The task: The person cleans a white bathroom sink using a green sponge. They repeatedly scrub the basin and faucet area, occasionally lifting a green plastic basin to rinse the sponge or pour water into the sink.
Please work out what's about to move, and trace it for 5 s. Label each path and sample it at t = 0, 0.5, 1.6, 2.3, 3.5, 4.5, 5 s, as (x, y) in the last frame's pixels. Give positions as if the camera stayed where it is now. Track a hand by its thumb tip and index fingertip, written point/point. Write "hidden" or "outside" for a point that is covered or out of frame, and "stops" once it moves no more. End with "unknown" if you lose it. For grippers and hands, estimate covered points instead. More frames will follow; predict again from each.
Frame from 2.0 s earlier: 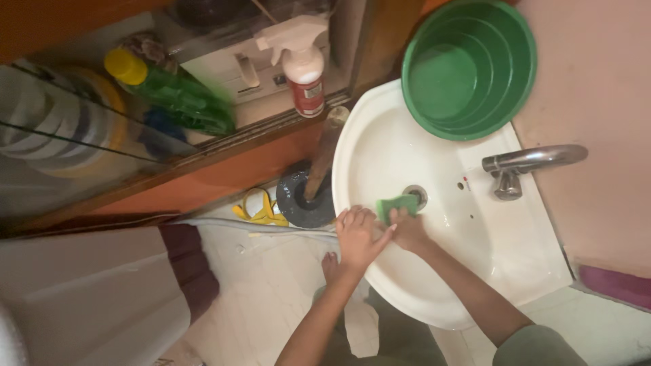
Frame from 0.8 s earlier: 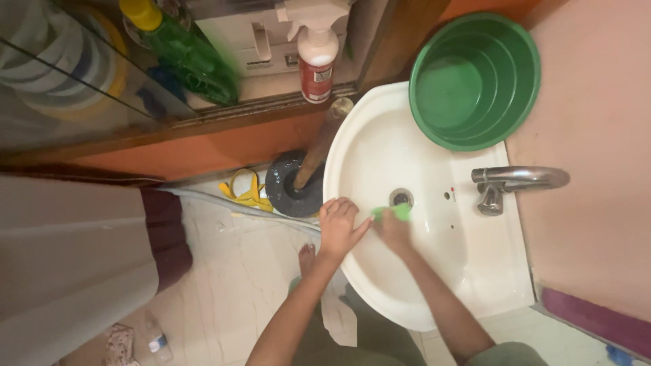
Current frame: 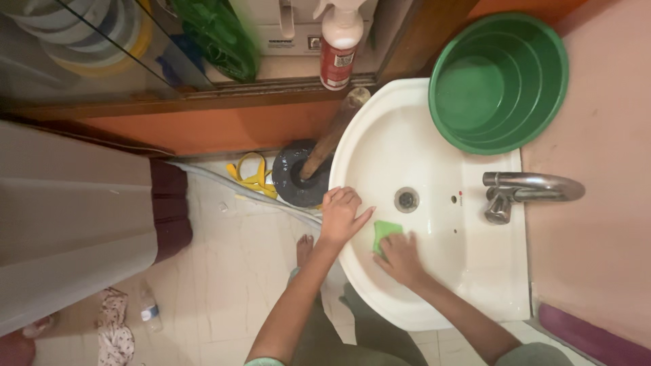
green sponge: (387, 236) (385, 197) (400, 197) (357, 182) (405, 246) (415, 142) (384, 213)
left hand: (372, 209)/(359, 204) (370, 209)/(359, 207) (366, 208)/(354, 203) (374, 212)/(358, 182) (370, 202)/(365, 171) (375, 199)/(366, 162) (382, 201)/(366, 163)
right hand: (376, 256)/(386, 244) (368, 208)/(385, 195) (381, 202)/(400, 189) (340, 210)/(348, 189) (387, 262)/(397, 240) (382, 146)/(410, 132) (365, 222)/(374, 211)

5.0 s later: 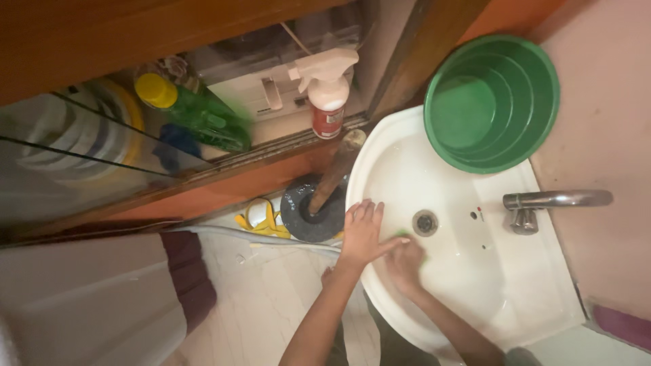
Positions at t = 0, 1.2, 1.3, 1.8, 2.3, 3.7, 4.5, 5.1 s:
green sponge: (404, 241) (421, 211) (411, 226) (405, 240) (444, 289) (411, 324) (500, 310) (502, 289)
left hand: (405, 240)/(378, 204) (399, 244)/(377, 199) (400, 241)/(376, 198) (395, 233)/(372, 203) (389, 232)/(370, 210) (415, 279)/(401, 262) (416, 272)/(401, 263) (412, 270)/(395, 261)
right hand: (387, 254)/(394, 241) (394, 230)/(419, 202) (377, 244)/(411, 218) (395, 245)/(404, 238) (406, 269)/(409, 269) (403, 329)/(400, 301) (486, 322)/(484, 312) (491, 299)/(486, 285)

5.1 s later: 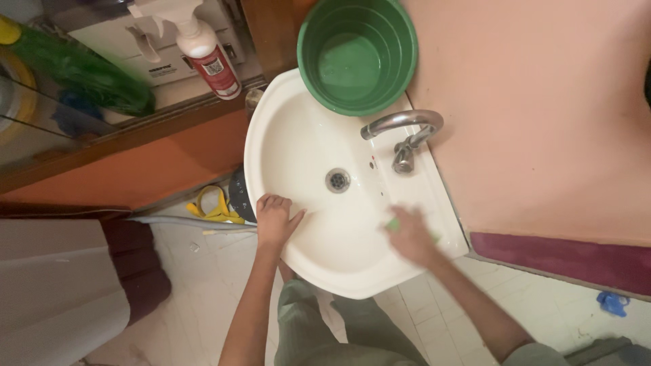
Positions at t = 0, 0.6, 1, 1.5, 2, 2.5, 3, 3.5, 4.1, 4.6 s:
green sponge: (399, 226) (416, 221) (412, 207) (400, 227) (402, 228) (401, 230) (401, 228) (402, 227) (412, 224) (357, 199)
green plastic basin: (357, 54) (357, 54) (357, 54) (357, 54) (357, 54) (350, 51) (323, 100) (275, 129) (308, 138) (258, 154)
left hand: (303, 210)/(288, 204) (303, 210)/(289, 205) (303, 209)/(291, 199) (388, 126)/(375, 121) (330, 127)/(334, 124) (334, 94)/(339, 96) (305, 145)/(310, 143) (253, 173)/(232, 145) (242, 158)/(224, 152) (241, 213)/(238, 198)
right hand: (388, 236)/(385, 224) (395, 234)/(398, 213) (388, 214)/(397, 195) (378, 239)/(384, 220) (377, 238)/(387, 220) (381, 238)/(387, 221) (380, 236)/(388, 218) (382, 234)/(389, 218) (392, 226)/(417, 213) (346, 199)/(360, 197)

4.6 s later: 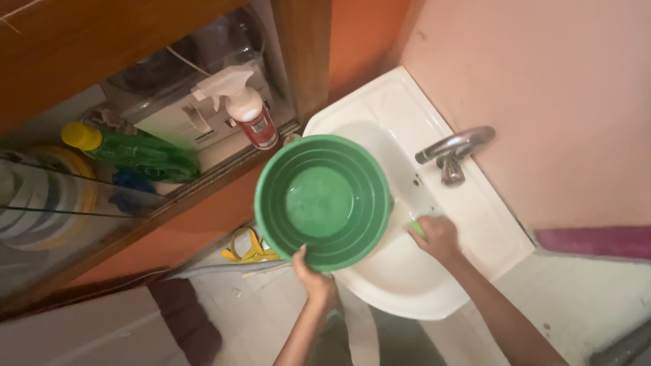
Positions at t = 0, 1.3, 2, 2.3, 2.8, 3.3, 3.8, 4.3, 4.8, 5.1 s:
green sponge: (418, 228) (356, 231) (344, 254) (358, 111) (373, 99) (404, 107) (394, 98) (331, 261) (344, 209) (402, 251)
green plastic basin: (322, 202) (255, 205) (255, 187) (257, 200) (243, 208) (253, 213) (249, 214) (236, 225) (251, 207) (275, 199)
left hand: (311, 261)/(303, 247) (268, 256)/(277, 252) (264, 237)/(269, 227) (263, 249)/(269, 241) (257, 257)/(263, 246) (263, 260)/(271, 251) (257, 263)/(266, 253) (250, 270)/(258, 260) (251, 262)/(259, 249) (256, 250)/(263, 245)
right hand: (407, 229)/(420, 225) (361, 261)/(360, 232) (356, 270)/(345, 255) (348, 141)/(358, 109) (363, 122)/(372, 94) (392, 106)/(410, 104) (378, 108)/(401, 89) (341, 284)/(330, 263) (336, 224)/(341, 201) (402, 274)/(399, 249)

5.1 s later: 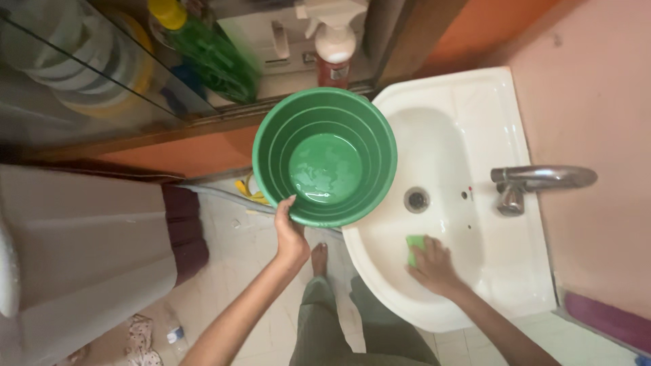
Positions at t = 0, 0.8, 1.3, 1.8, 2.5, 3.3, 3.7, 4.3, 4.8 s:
green sponge: (417, 248) (416, 243) (434, 243) (383, 255) (422, 191) (397, 236) (431, 284) (485, 270) (413, 304)
green plastic basin: (324, 158) (381, 148) (419, 126) (487, 94) (494, 106) stops
left hand: (287, 200)/(294, 197) (343, 189)/(349, 183) (392, 154)/(363, 138) (460, 96)/(433, 95) (378, 194)/(361, 155) (374, 196)/(364, 173) (375, 202)/(367, 179) (398, 252)/(385, 230) (403, 251)/(388, 233)
right hand: (410, 269)/(415, 245) (402, 262)/(408, 237) (421, 263)/(428, 240) (381, 277)/(379, 251) (406, 207)/(410, 189) (379, 253)/(388, 235) (432, 273)/(443, 267) (481, 279)/(483, 264) (406, 320)/(411, 293)

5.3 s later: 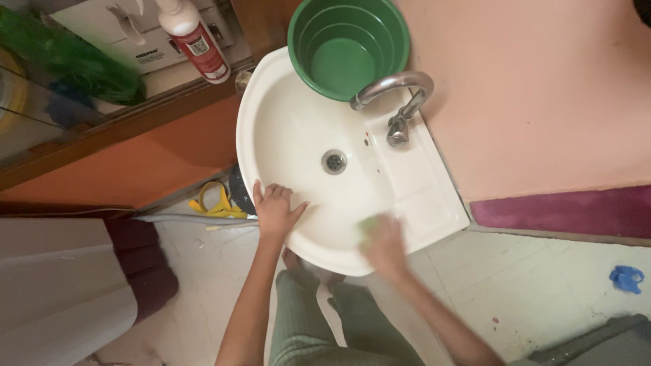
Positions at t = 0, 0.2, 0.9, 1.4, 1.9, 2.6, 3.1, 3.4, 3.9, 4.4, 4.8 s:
green sponge: (370, 228) (351, 259) (373, 231) (355, 239) (313, 247) (363, 207) (366, 224) (310, 224) (306, 222) (333, 226) (232, 166)
left hand: (306, 203)/(289, 192) (305, 202)/(289, 194) (303, 201)/(289, 195) (302, 199)/(286, 195) (300, 200)/(281, 196) (299, 199)/(279, 196) (301, 199)/(284, 195) (300, 199)/(285, 195) (300, 196)/(287, 191) (226, 180)/(223, 176) (202, 173)/(201, 170)
right hand: (363, 245)/(365, 226) (351, 274)/(343, 258) (372, 245)/(368, 231) (354, 249)/(351, 234) (311, 262)/(307, 238) (357, 225)/(358, 207) (362, 241)/(359, 226) (308, 233)/(313, 225) (300, 228)/(310, 222) (320, 240)/(327, 230) (218, 190)/(227, 159)

